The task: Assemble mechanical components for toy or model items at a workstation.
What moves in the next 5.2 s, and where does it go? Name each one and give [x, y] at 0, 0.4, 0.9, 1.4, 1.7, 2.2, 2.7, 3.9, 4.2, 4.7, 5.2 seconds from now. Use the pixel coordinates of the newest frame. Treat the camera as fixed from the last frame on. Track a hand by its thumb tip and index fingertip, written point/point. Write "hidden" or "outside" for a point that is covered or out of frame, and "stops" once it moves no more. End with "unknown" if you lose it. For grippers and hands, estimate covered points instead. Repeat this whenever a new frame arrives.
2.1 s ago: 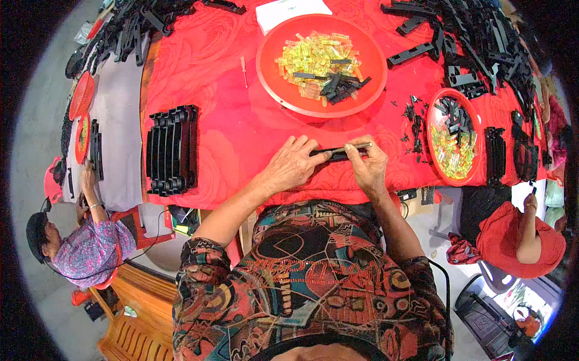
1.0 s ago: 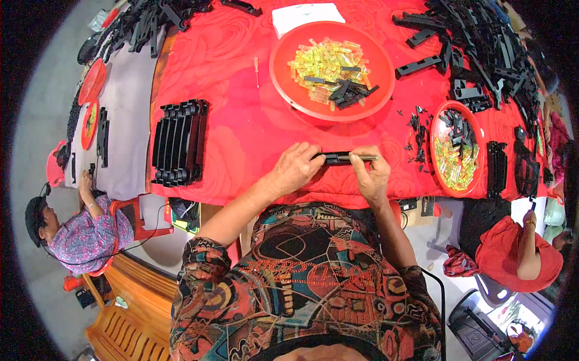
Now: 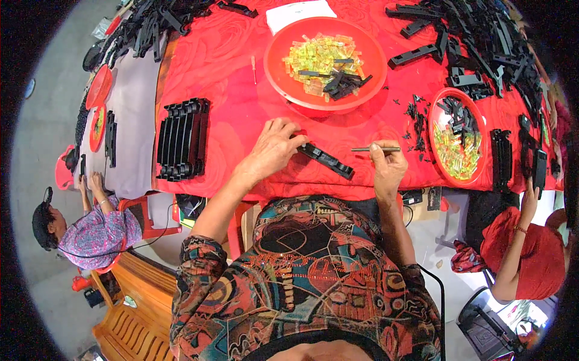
long black plastic housing: [312, 152] [310, 151] [322, 145] [327, 152] [320, 153] [327, 154] [328, 155] [330, 154] [331, 153] [336, 151] [319, 149]
thin metal hand tool: [375, 149] [372, 150] [383, 150] [386, 149] [360, 149] [344, 149] [335, 149] [324, 158] [361, 148] [380, 147] [365, 156]
left hand: [293, 152]/[306, 136] [307, 158]/[320, 143] [320, 154]/[328, 135] [313, 169]/[316, 143] [307, 170]/[306, 155] [317, 164]/[320, 153] [313, 166]/[316, 154] [314, 166]/[316, 159] [315, 162]/[316, 156] [323, 160]/[323, 143] [316, 167]/[318, 150]
right hand: [373, 145]/[376, 144] [370, 146]/[372, 146] [381, 145]/[383, 144] [386, 145]/[386, 144] [355, 148]/[356, 142] [343, 149]/[344, 145] [333, 149]/[336, 146] [323, 159]/[323, 155] [351, 145]/[355, 142] [374, 147]/[376, 145] [364, 149]/[362, 151]

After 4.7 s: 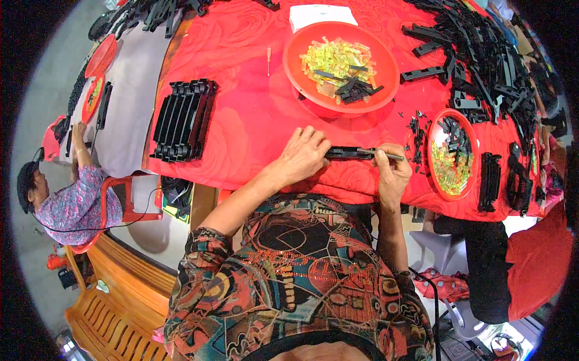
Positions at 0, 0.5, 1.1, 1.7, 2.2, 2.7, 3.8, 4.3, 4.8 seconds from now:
long black plastic housing: [338, 153] [323, 148] [322, 149] [322, 148] [323, 147] [321, 146] [323, 148] [327, 147] [330, 150]
thin metal hand tool: [383, 154] [367, 161] [353, 150] [328, 137] [329, 139] [327, 139] hidden [351, 162] [351, 160]
left hand: [325, 159]/[327, 144] [318, 166]/[323, 149] [328, 175]/[330, 159] [334, 175]/[336, 157] [338, 175]/[339, 157] [339, 174]/[342, 156] [303, 150]/[307, 138] [308, 152]/[312, 142] [310, 159]/[313, 149]
right hand: [377, 153]/[379, 152] [367, 154]/[365, 155] [349, 150]/[351, 145] [322, 135]/[328, 134] [322, 138]/[332, 137] [321, 136]/[329, 135] [367, 152]/[355, 152] [343, 163]/[338, 152] [343, 160]/[339, 151]

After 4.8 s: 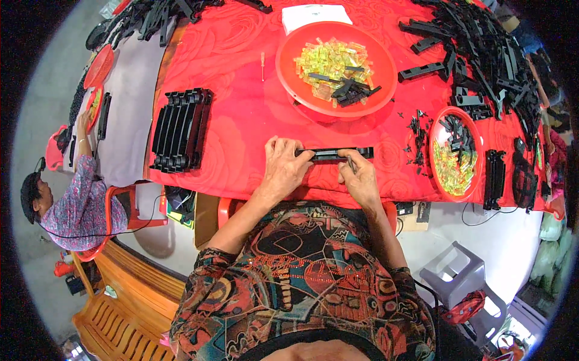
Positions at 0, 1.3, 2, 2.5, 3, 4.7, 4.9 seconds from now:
long black plastic housing: [329, 154] [327, 160] [323, 162] [324, 161] [323, 162] [307, 160] [309, 162]
thin metal hand tool: [351, 164] [345, 173] [376, 168] [343, 158] [338, 159] [352, 166] [353, 168]
left hand: [309, 164]/[311, 154] [324, 164]/[330, 155] [320, 177]/[323, 158] [321, 173]/[322, 153] [322, 173]/[323, 155] [296, 147]/[311, 148] [298, 147]/[313, 149]
right hand: [343, 164]/[338, 156] [338, 171]/[336, 162] [373, 165]/[373, 163] [336, 158]/[339, 156] [330, 158]/[334, 158] [354, 153]/[345, 161] [359, 153]/[344, 162]

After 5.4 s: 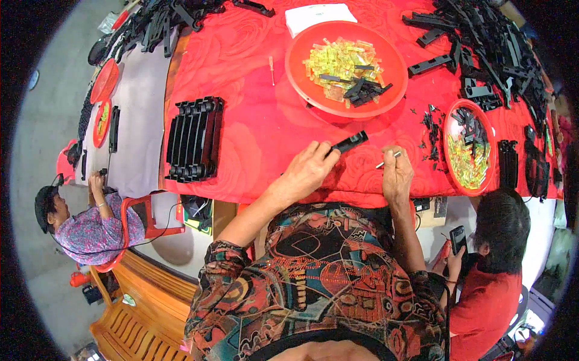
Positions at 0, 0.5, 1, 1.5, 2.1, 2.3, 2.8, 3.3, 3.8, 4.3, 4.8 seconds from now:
long black plastic housing: [328, 153] [333, 155] [334, 155] [335, 156] [337, 156] [337, 156] [338, 157] [340, 153] [340, 151] [278, 139] [172, 136]
thin metal hand tool: [389, 160] [390, 164] [383, 167] [362, 149] [359, 149] [357, 148] [358, 152] [372, 146] [377, 154] stops
left hand: [328, 165]/[334, 151] [323, 174]/[323, 157] [321, 171]/[328, 157] [318, 172]/[331, 155] [323, 170]/[331, 158] [321, 171]/[332, 157] [323, 171]/[331, 158] [323, 167]/[332, 156] [330, 164]/[337, 153] [275, 157]/[270, 151] [177, 145]/[170, 142]
right hand: [389, 151]/[386, 152] [385, 161]/[385, 167] [376, 162]/[377, 169] [359, 139]/[354, 145] [356, 138]/[351, 145] [354, 139]/[348, 146] [354, 143]/[349, 149] [372, 139]/[362, 141] [385, 148]/[377, 144] [384, 149]/[376, 145] [382, 152]/[375, 147]

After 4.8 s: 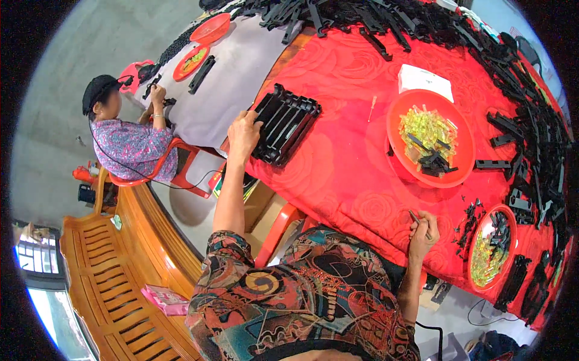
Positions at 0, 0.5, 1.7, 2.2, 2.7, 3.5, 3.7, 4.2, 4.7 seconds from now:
bunch of black plastic housings: hidden [523, 206] [510, 216] [516, 212] [484, 201] [470, 207] stops
bunch of black plastic housings: hidden [506, 124] [506, 124] [506, 124] [506, 124] [503, 126] [503, 126] [496, 122] [495, 152]
left hand: [260, 123]/[255, 116] [256, 116]/[244, 105] [384, 112]/[387, 108] [402, 113]/[403, 115] [402, 114]/[403, 114] [389, 117]/[391, 115] [390, 114]/[391, 115] [395, 118]/[397, 118] [396, 123]/[398, 121]
right hand: [424, 221]/[420, 214] [419, 220]/[416, 213] [529, 199]/[532, 222] [522, 196]/[527, 193] [489, 170]/[499, 170] [523, 133]/[522, 120] [521, 129]/[518, 122] [515, 129]/[514, 127] [498, 155]/[497, 142]

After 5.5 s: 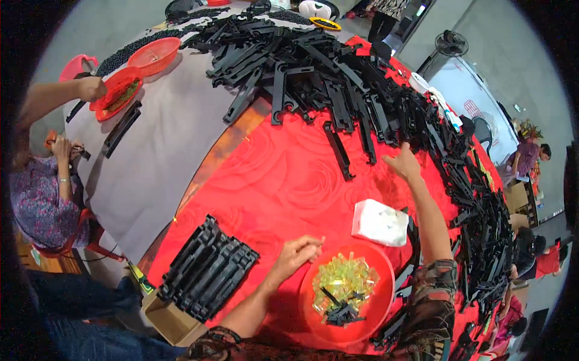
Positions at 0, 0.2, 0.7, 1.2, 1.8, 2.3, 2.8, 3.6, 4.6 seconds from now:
red bowl of yellow vials and black clips: [346, 292] [346, 292] [346, 292] [355, 284] [355, 274] [357, 232] [340, 257] [304, 197] [317, 213]
white tissue pack: [381, 223] [381, 223] [381, 223] [381, 223] [381, 223] [381, 223] [381, 223] [381, 223] [400, 194]
bunch of black plastic housings: [385, 122] [385, 122] [349, 115] [355, 137] [442, 199] [444, 231] [424, 238] [396, 277] [404, 281]
left hand: [314, 248]/[321, 245] [301, 251]/[312, 250] [306, 264]/[314, 261] [324, 288]/[323, 254] [87, 283]/[94, 275] [171, 273]/[175, 278] [295, 312]/[295, 307] [274, 223]/[266, 209] [284, 238]/[277, 223]
right hand: [385, 158]/[405, 150] [346, 129]/[374, 117] [335, 111]/[358, 99] [354, 148]/[369, 133] [437, 216]/[456, 202] [437, 245]/[455, 233] [424, 251]/[434, 229] [405, 290]/[414, 260] [405, 214]/[414, 190]

